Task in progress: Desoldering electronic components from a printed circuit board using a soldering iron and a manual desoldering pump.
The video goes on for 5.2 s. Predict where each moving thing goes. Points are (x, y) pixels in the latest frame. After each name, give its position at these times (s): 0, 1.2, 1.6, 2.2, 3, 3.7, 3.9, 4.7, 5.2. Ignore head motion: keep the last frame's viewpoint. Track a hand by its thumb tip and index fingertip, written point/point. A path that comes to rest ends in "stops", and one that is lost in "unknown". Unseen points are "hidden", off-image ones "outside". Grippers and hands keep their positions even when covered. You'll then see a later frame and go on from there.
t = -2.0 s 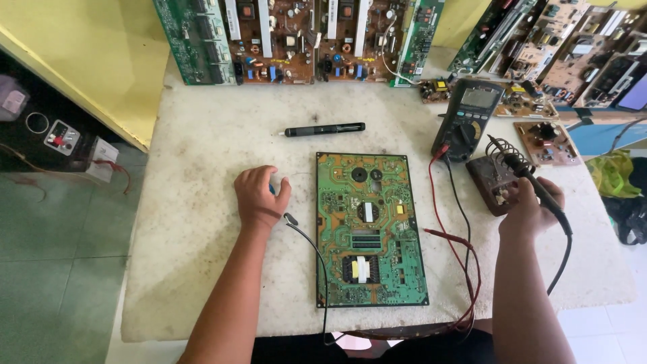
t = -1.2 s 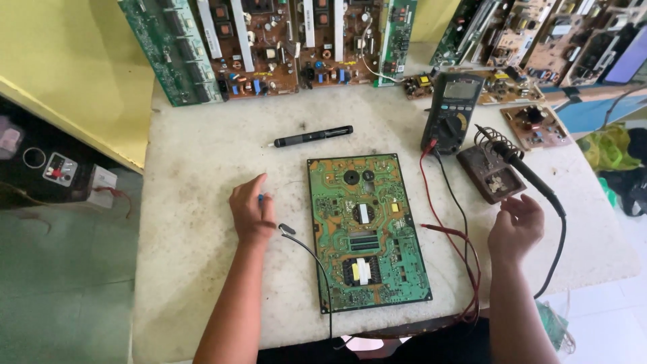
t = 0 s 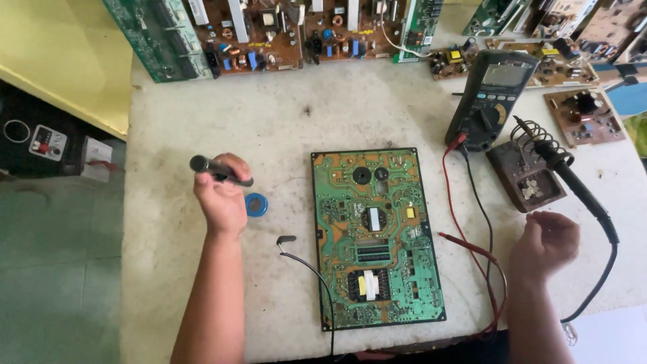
black desoldering pump: (221, 172) (203, 213) (208, 211) (212, 209) (200, 199) (196, 193) (195, 195) (190, 189) (238, 151)
black-handled soldering iron: (566, 176) (566, 176) (566, 176) (566, 176) (566, 176) (576, 179) (588, 187) (555, 299) (393, 235)
left hand: (207, 170)/(241, 181) (160, 218)/(220, 221) (181, 208)/(217, 204) (193, 209)/(187, 200) (215, 203)/(207, 183) (220, 197)/(209, 179) (219, 198)/(208, 182) (191, 196)/(196, 172) (255, 160)/(253, 148)
right hand: (534, 224)/(542, 215) (534, 222)/(536, 216) (533, 221)/(535, 216) (531, 222)/(533, 216) (530, 214)/(541, 205) (586, 182)/(589, 187) (603, 199)/(609, 206) (592, 354)/(594, 344) (395, 240)/(402, 245)

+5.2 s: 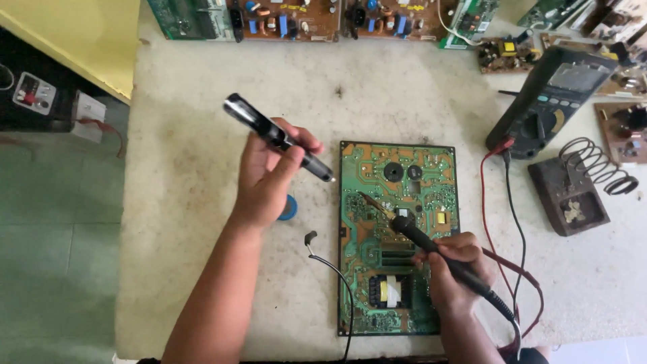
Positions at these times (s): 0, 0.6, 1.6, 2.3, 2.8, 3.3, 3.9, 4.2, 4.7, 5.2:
black desoldering pump: (280, 139) (312, 143) (265, 133) (231, 157) (232, 158) (232, 158) (232, 144) (268, 133) (296, 125) (311, 134)
black-handled soldering iron: (429, 245) (419, 241) (425, 241) (425, 243) (426, 243) (427, 245) (528, 306) outside outside (643, 225)
left hand: (298, 151)/(296, 136) (326, 154)/(326, 140) (270, 135)/(274, 122) (237, 155)/(225, 143) (233, 156)/(228, 143) (238, 159)/(228, 145) (246, 147)/(236, 140) (279, 142)/(273, 128) (294, 137)/(294, 120) (301, 141)/(312, 127)
right hand: (433, 251)/(441, 258) (422, 249)/(433, 253) (430, 248)/(437, 252) (442, 257)/(439, 253) (441, 257)/(439, 252) (445, 262)/(442, 257) (563, 348)/(565, 336) outside outside outside

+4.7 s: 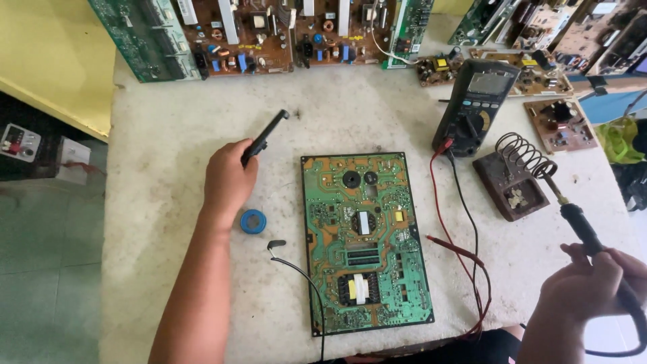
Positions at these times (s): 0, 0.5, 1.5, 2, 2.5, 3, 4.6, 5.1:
black desoldering pump: (258, 145) (274, 151) (270, 149) stops
black-handled soldering iron: (586, 235) (567, 201) (548, 180) (544, 179) (544, 179) (543, 174) (564, 189) (518, 201)
blue solder wire spool: (253, 221) (253, 221) (253, 221) (254, 217) (253, 214) (269, 209) stops
left hand: (253, 155)/(254, 140) (263, 158)/(272, 144) (255, 170)/(253, 149) (267, 226)/(269, 206) (263, 205)/(264, 202) (284, 202)/(285, 202) (281, 206)/(277, 210) (282, 206)/(278, 210)
right hand: (603, 261)/(608, 260) (582, 223)/(588, 221) (546, 180)/(557, 187) (544, 182)/(556, 187) (541, 183)/(554, 185) (547, 182)/(555, 182) (592, 215)/(580, 211) unknown

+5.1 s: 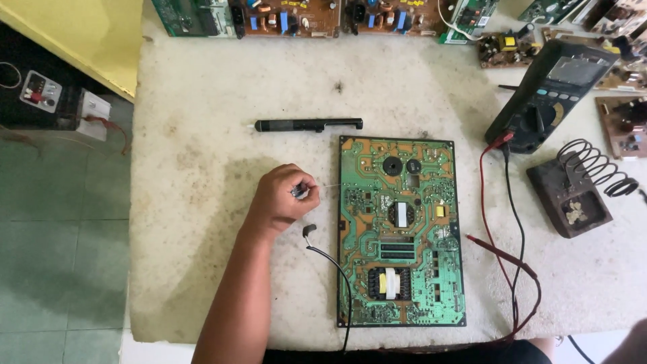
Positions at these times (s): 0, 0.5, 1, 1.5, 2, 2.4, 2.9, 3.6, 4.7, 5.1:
black-handled soldering iron: (572, 207) (510, 219) (431, 234) (417, 234) stops

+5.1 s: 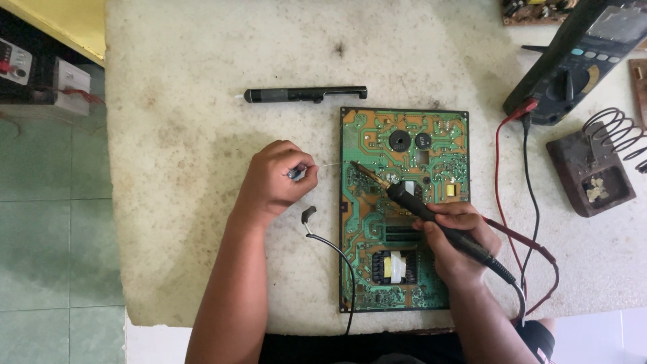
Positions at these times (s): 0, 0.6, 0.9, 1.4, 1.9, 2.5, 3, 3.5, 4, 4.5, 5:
black-handled soldering iron: (425, 212) (425, 213) (425, 212) (425, 212) (426, 212) (445, 212) (476, 297) (470, 305) (469, 297) stops
blue solder wire spool: (296, 173) (296, 173) (297, 173) (296, 173) (297, 172) (274, 160) (252, 151) (258, 152) stops
left hand: (313, 164)/(310, 171) (313, 164)/(310, 171) (313, 164)/(310, 171) (314, 164)/(311, 171) (315, 164)/(311, 171) (301, 156)/(297, 159) (267, 136)/(270, 137) (266, 136)/(266, 135) (267, 137)/(266, 137) (267, 136)/(268, 139) (269, 137)/(271, 140)
right hand: (422, 223)/(436, 220) (422, 223)/(436, 220) (421, 223)/(435, 221) (422, 224)/(436, 220) (423, 222)/(436, 220) (448, 224)/(460, 221) (516, 325)/(506, 308) (503, 322)/(489, 308) (499, 315)/(488, 302) stops

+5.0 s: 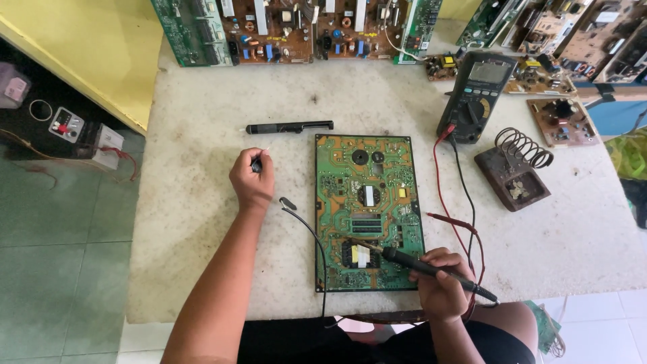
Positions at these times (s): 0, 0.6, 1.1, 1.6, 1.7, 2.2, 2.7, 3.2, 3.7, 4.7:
black-handled soldering iron: (417, 265) (416, 265) (415, 264) (417, 262) (419, 262) (419, 263) (408, 234) (401, 245) stops
blue solder wire spool: (257, 165) (260, 165) (263, 168) (246, 163) (243, 165) (237, 244) (267, 233) (275, 235) (281, 235) (282, 234)
left hand: (263, 153)/(265, 155) (269, 156)/(269, 159) (276, 161)/(276, 162) (259, 151)/(261, 154) (254, 154)/(258, 156) (261, 241)/(260, 236) (292, 233)/(292, 224) (295, 235)/(288, 227) (300, 233)/(292, 227) (301, 232)/(294, 227)
right hand: (439, 276)/(431, 266) (439, 277)/(432, 267) (439, 277)/(431, 266) (438, 275)/(431, 266) (439, 274)/(433, 265) (440, 278)/(436, 266) (413, 246)/(420, 239) (406, 250)/(415, 250) (406, 251)/(414, 251) (400, 249)/(409, 249)

